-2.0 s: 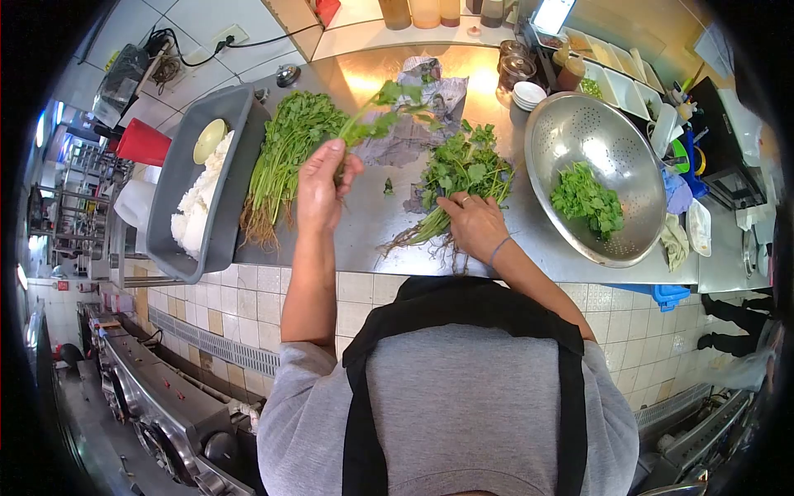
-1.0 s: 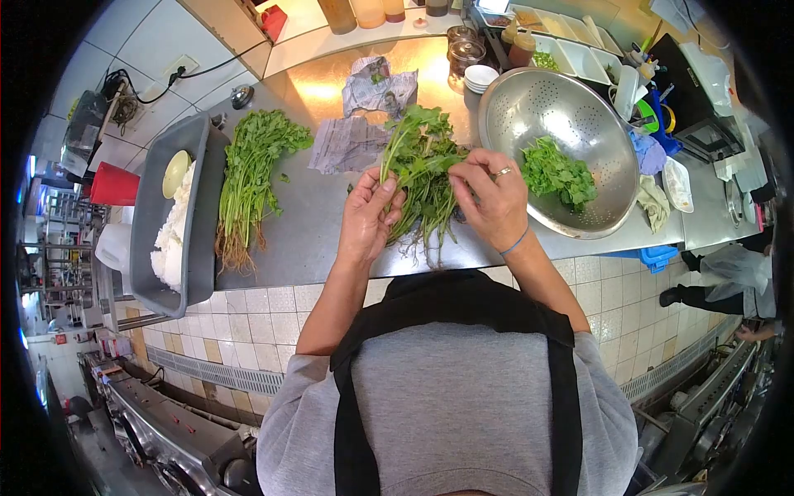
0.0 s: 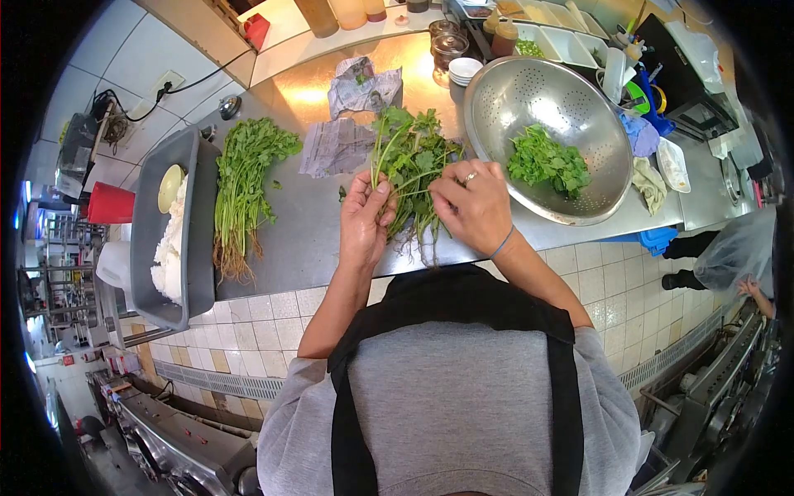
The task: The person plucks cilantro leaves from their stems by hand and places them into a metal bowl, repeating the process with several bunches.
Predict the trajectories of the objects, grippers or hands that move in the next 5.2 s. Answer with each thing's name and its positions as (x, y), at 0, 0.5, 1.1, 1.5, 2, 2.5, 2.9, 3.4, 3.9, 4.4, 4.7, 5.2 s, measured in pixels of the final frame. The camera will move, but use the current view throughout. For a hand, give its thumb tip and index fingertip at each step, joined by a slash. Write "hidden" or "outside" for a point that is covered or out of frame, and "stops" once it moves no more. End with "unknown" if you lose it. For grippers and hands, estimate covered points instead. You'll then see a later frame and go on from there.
cilantro sprig: (395, 157) (399, 166) (366, 175) (354, 179) (357, 190) (354, 188) (357, 185) (367, 159) hidden hidden hidden hidden
leafy cilantro stalk: hidden hidden hidden hidden hidden hidden hidden hidden hidden (387, 184) (369, 176) (333, 154)
left hand: (385, 184)/(383, 177) (382, 184)/(378, 176) (348, 194)/(347, 184) (322, 204)/(330, 198) (332, 203)/(339, 198) (327, 198)/(335, 195) (330, 191)/(340, 190) (355, 170)/(361, 166) (376, 236)/(370, 227) (365, 214)/(361, 214) (351, 206)/(354, 201) (300, 207)/(315, 198)
right hand: (441, 194)/(436, 189) (482, 159)/(471, 161) (464, 148)/(458, 144) (422, 149)/(414, 139) (377, 152)/(369, 148) (424, 103)/(418, 107) (392, 151)/(389, 146) (510, 61)/(504, 62) (558, 145)/(559, 136) (433, 220)/(424, 211) (415, 218)/(406, 207) (415, 196)/(398, 187)

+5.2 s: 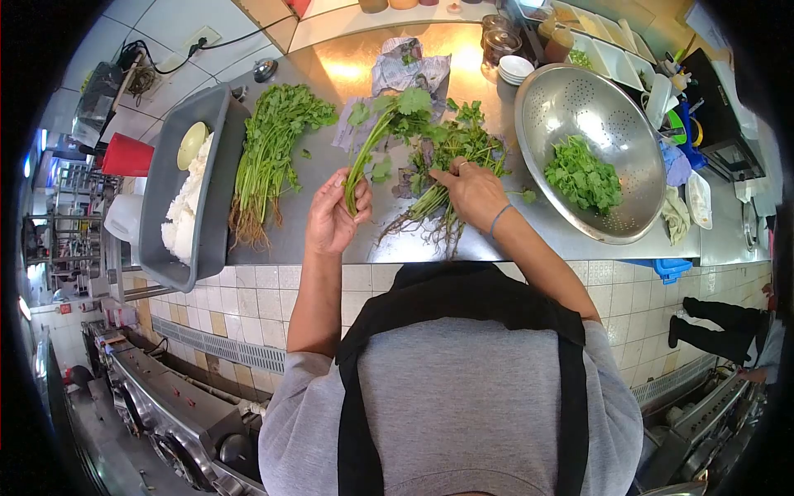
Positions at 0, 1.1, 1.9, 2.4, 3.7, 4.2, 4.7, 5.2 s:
leafy cilantro stalk: (378, 130) (417, 168) (423, 165) (430, 169) (416, 144) (411, 146) (396, 152) (388, 156)
left hand: (336, 180)/(353, 173) (392, 198)/(392, 192) (396, 188)/(403, 186) (407, 191)/(413, 193) (390, 175)/(401, 177) (384, 181)/(391, 186) (362, 192)/(366, 194) (356, 199)/(361, 195)
right hand: (453, 187)/(436, 174) (470, 144)/(466, 137) (553, 101)/(552, 93) (463, 153)/(459, 144) (566, 135)/(563, 122) (461, 177)/(454, 147) (469, 164)/(460, 170) (491, 145)/(481, 149)

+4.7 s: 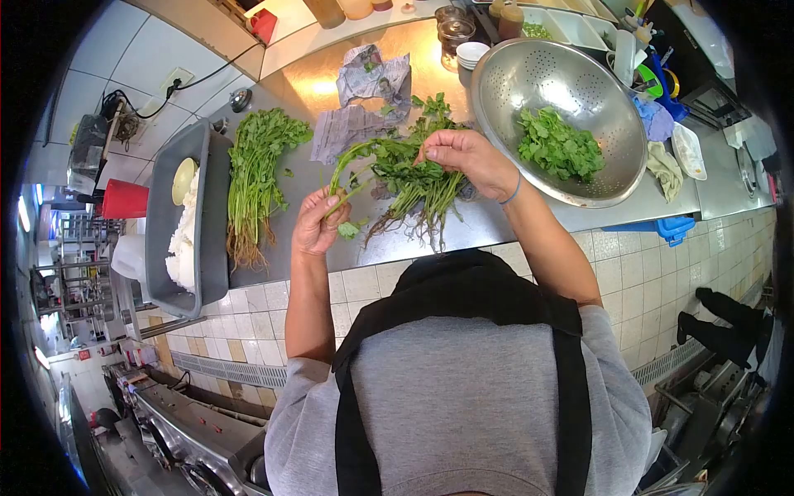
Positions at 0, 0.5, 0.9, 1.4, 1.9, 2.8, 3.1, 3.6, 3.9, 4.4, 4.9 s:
leafy cilantro stalk: (357, 155) (355, 161) (342, 165) (346, 162) (364, 177) (367, 178) (369, 186) (373, 184) (377, 182) stops
left hand: (334, 198)/(338, 200) (331, 206)/(336, 202) (308, 198)/(321, 202) (307, 190)/(328, 201) (340, 188)/(351, 190) (342, 180)/(348, 184) (345, 184)/(351, 188) (345, 186)/(352, 189) (351, 181)/(358, 186) (357, 175)/(363, 179) (361, 192)/(362, 192)
right hand: (426, 152)/(420, 160) (447, 131)/(439, 137) (444, 130)/(436, 136) (415, 151)/(411, 141) (412, 137)/(406, 132) (419, 129)/(410, 122) (393, 142)/(386, 139) (386, 156)/(383, 152) (420, 87)/(415, 89) (436, 161)/(431, 154) (424, 135)/(426, 136)

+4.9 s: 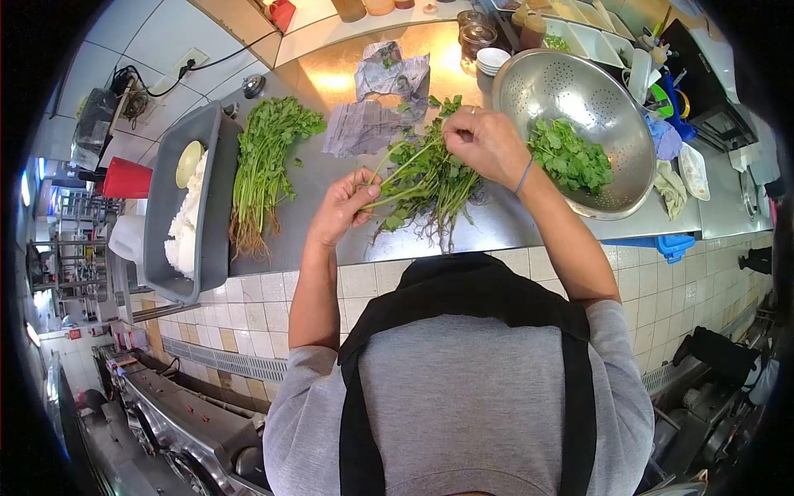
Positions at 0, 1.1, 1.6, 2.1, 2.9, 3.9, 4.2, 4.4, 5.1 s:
leafy cilantro stalk: (399, 174) (392, 175) (397, 179) (398, 180) (393, 180) (396, 185) (388, 149) (392, 122) hidden
left hand: (379, 186)/(379, 186) (366, 179)/(371, 182) (381, 191)/(381, 190) (381, 192)/(378, 192) (386, 195)/(384, 187) (398, 194)/(397, 190) (388, 157)/(387, 151) (396, 136)/(393, 131) (406, 160)/(404, 154)
right hand: (448, 136)/(448, 137) (452, 138)/(450, 138) (426, 147)/(429, 146) (429, 142)/(433, 140) (433, 148)/(431, 138) (406, 194)/(404, 190) (490, 121)/(492, 117) (567, 121)/(566, 117) (543, 184)/(543, 163)

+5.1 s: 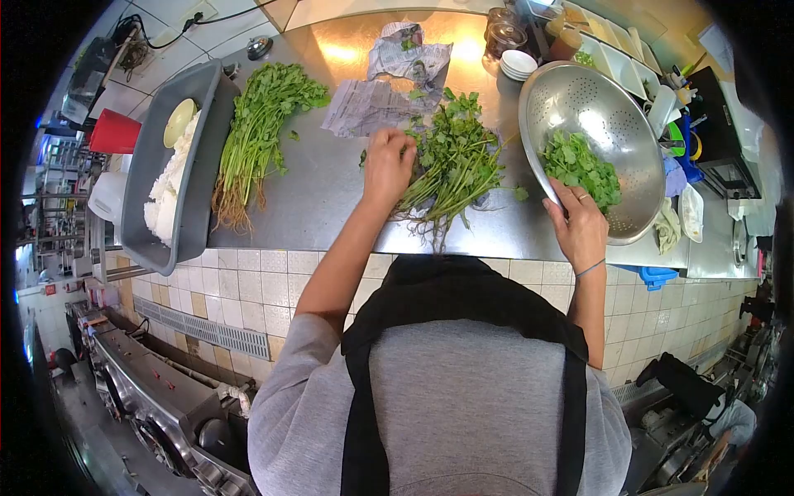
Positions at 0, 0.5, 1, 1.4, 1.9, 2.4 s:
left hand: (412, 152)/(411, 145) (421, 122)/(422, 119) (426, 176)/(437, 169) (428, 188)/(440, 181) (450, 197)/(450, 190) (460, 161)/(456, 158)
right hand: (551, 204)/(556, 183) (548, 183)/(552, 163) (477, 157)/(468, 141) (462, 184)/(461, 174) (469, 198)/(469, 188) (582, 155)/(586, 146)

